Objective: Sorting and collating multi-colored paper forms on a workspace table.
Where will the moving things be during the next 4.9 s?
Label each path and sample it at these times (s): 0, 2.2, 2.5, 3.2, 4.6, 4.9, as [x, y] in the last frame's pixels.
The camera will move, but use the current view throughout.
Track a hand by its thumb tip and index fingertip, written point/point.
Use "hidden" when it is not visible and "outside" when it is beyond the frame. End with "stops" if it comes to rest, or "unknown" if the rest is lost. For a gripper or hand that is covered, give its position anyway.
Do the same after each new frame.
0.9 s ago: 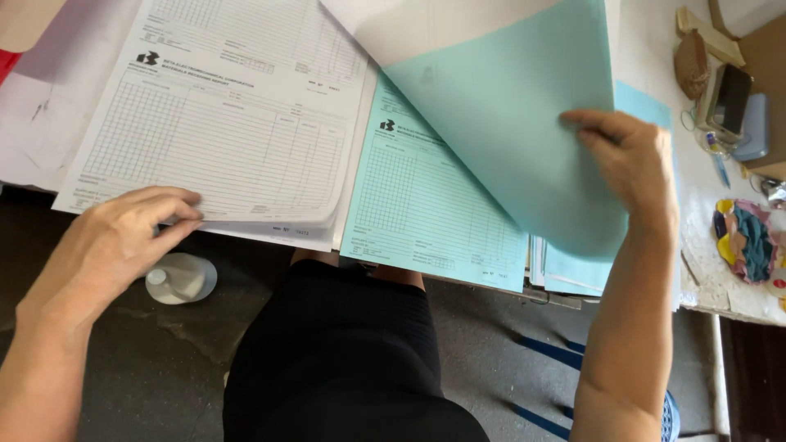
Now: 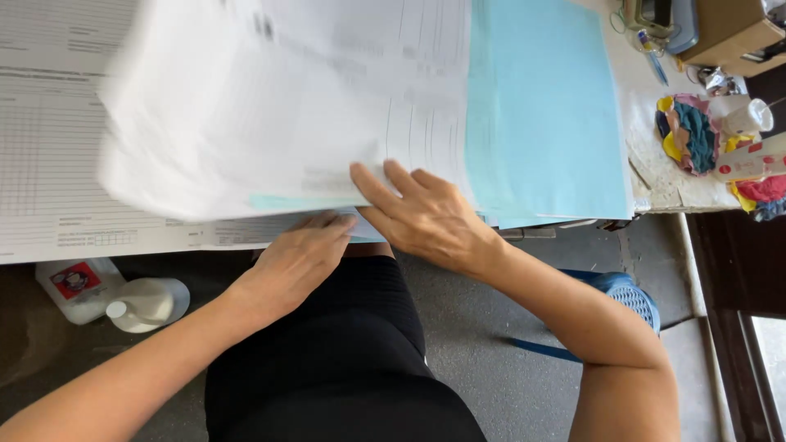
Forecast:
bunch of collated blue and white forms: [301, 98] [375, 30] [359, 19] [373, 41] [548, 101] [550, 96]
right hand: [374, 207]/[369, 193] [598, 12]/outside [565, 6]/outside [514, 77]/[534, 51] [582, 190]/[629, 182] [502, 158]/[507, 137]

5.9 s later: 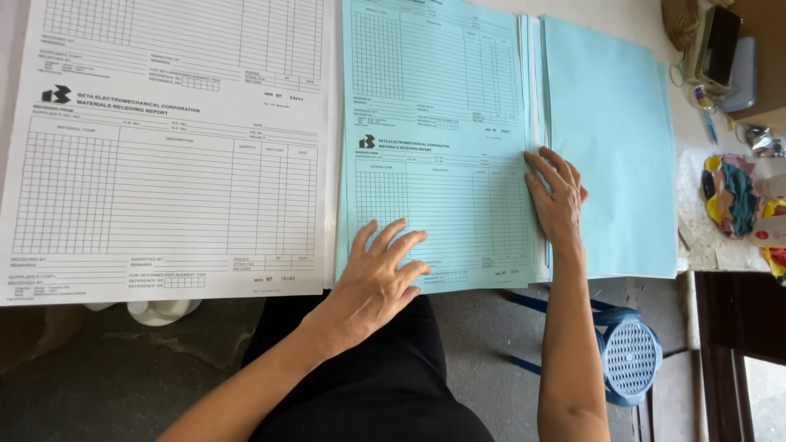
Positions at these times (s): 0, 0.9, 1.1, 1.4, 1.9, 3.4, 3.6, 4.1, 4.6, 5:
white printed form sheet: [178, 108] [178, 108] [178, 108] [178, 108] [178, 108] [178, 108] [174, 96] [143, 136] [363, 40] [471, 145]
left hand: [420, 295]/[426, 272] [388, 282]/[405, 265] [391, 307]/[406, 264] [354, 280]/[330, 283] [181, 223]/[190, 205] [106, 261]/[127, 286] [152, 283]/[149, 283] [197, 294]/[176, 266] [177, 290]/[183, 264] [180, 295]/[173, 280]
right hand: [526, 175]/[527, 155] [523, 170]/[523, 146] [509, 160]/[520, 136] outside outside [220, 269]/[198, 240] [201, 250]/[195, 239] [207, 219]/[201, 189] [419, 174]/[380, 155] [439, 297]/[439, 273]

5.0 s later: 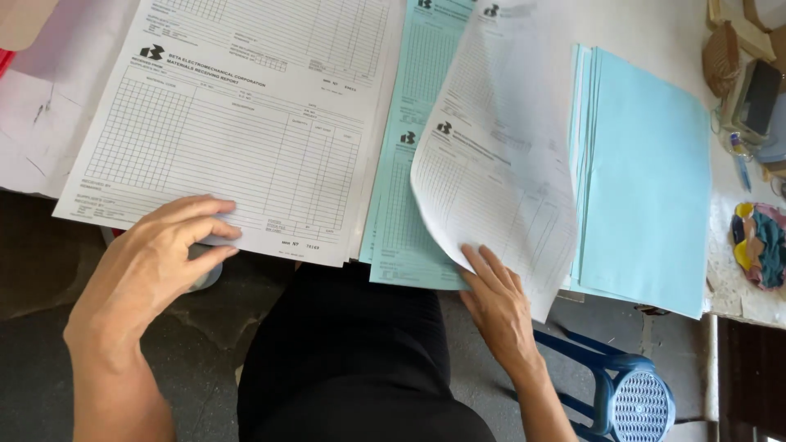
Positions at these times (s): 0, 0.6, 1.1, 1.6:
white printed form sheet: [504, 153] [510, 113] [300, 78] [385, 141]
blue printed form sheet: [403, 160] [449, 94] [354, 65] [597, 163]
white printed form sheet: [246, 76] [246, 76] [281, 91] [493, 140]
white printed form sheet: hidden hidden [211, 118] [249, 83]
left hand: [227, 250]/[222, 236] [237, 243]/[236, 237] [263, 260]/[248, 209] [237, 238]/[237, 230]
right hand: [458, 293]/[460, 269] [406, 186]/[375, 166] [374, 163]/[364, 111] [455, 291]/[463, 271]

